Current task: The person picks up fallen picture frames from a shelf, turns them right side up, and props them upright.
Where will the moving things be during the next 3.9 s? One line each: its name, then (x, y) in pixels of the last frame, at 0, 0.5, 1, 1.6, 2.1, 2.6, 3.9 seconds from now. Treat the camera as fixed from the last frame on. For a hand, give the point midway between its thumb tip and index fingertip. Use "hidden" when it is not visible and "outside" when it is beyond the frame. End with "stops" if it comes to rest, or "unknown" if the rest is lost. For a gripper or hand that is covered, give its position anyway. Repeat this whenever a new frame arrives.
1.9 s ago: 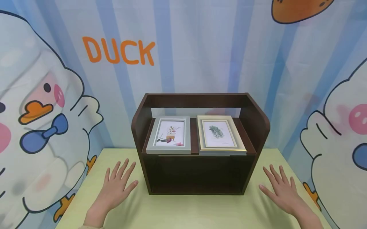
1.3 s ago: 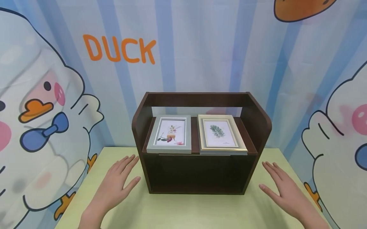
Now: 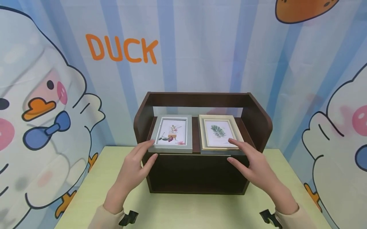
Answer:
gray picture frame with flower print: (173, 132) (173, 132) (173, 132) (173, 133) (174, 133) (174, 132) (175, 123)
left hand: (158, 146) (163, 138) (163, 130) (162, 129) (162, 129) (160, 129) (158, 126)
right hand: (225, 147) (208, 137) (193, 131) (189, 131) (189, 133) (190, 132) (193, 128)

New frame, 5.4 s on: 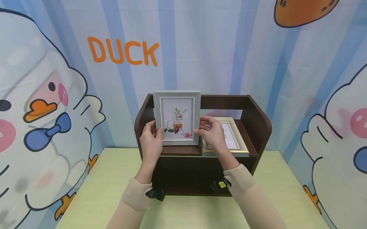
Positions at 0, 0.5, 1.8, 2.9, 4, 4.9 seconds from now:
gray picture frame with flower print: (177, 119) (177, 119) (178, 117) (180, 116) (182, 117) (186, 116)
left hand: (161, 123) (161, 124) (164, 127) (171, 130) (177, 131) (185, 136)
right hand: (195, 123) (195, 123) (200, 112) (199, 103) (183, 99) (184, 102)

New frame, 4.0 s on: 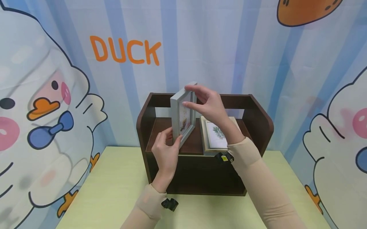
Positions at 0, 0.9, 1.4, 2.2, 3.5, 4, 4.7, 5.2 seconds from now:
left hand: (179, 131) (187, 135) (191, 136) (186, 140) (174, 136) (168, 135) (164, 135) (163, 135)
right hand: (185, 98) (186, 101) (189, 102) (188, 103) (182, 103) (177, 104) (173, 105) (172, 105)

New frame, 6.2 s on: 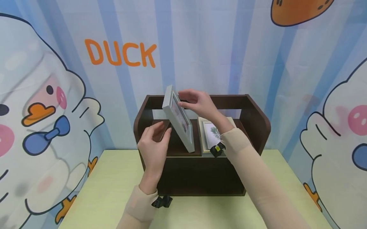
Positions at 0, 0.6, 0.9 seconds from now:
left hand: (169, 125) (176, 124) (179, 124)

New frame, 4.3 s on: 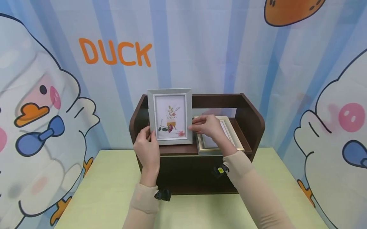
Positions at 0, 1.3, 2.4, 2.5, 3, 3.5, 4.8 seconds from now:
left hand: (155, 127) (152, 127) (178, 126) (182, 127) (193, 134) (199, 139) (196, 137)
right hand: (189, 124) (184, 123) (209, 121) (215, 121) (226, 126) (228, 131) (228, 131)

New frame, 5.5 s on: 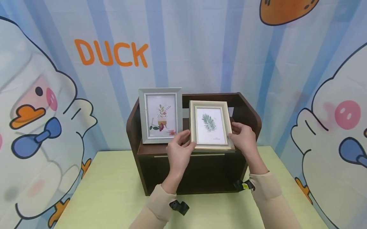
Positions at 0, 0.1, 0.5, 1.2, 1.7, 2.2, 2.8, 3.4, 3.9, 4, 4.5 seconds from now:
gold picture frame with leaf print: (210, 126) (211, 125) (210, 123) (209, 120) (209, 118) (210, 117) stops
left hand: (192, 134) (192, 133) (190, 132) (189, 129) (189, 126) (189, 125) stops
right hand: (227, 127) (226, 127) (226, 124) (225, 122) (225, 120) (225, 119) (225, 118) stops

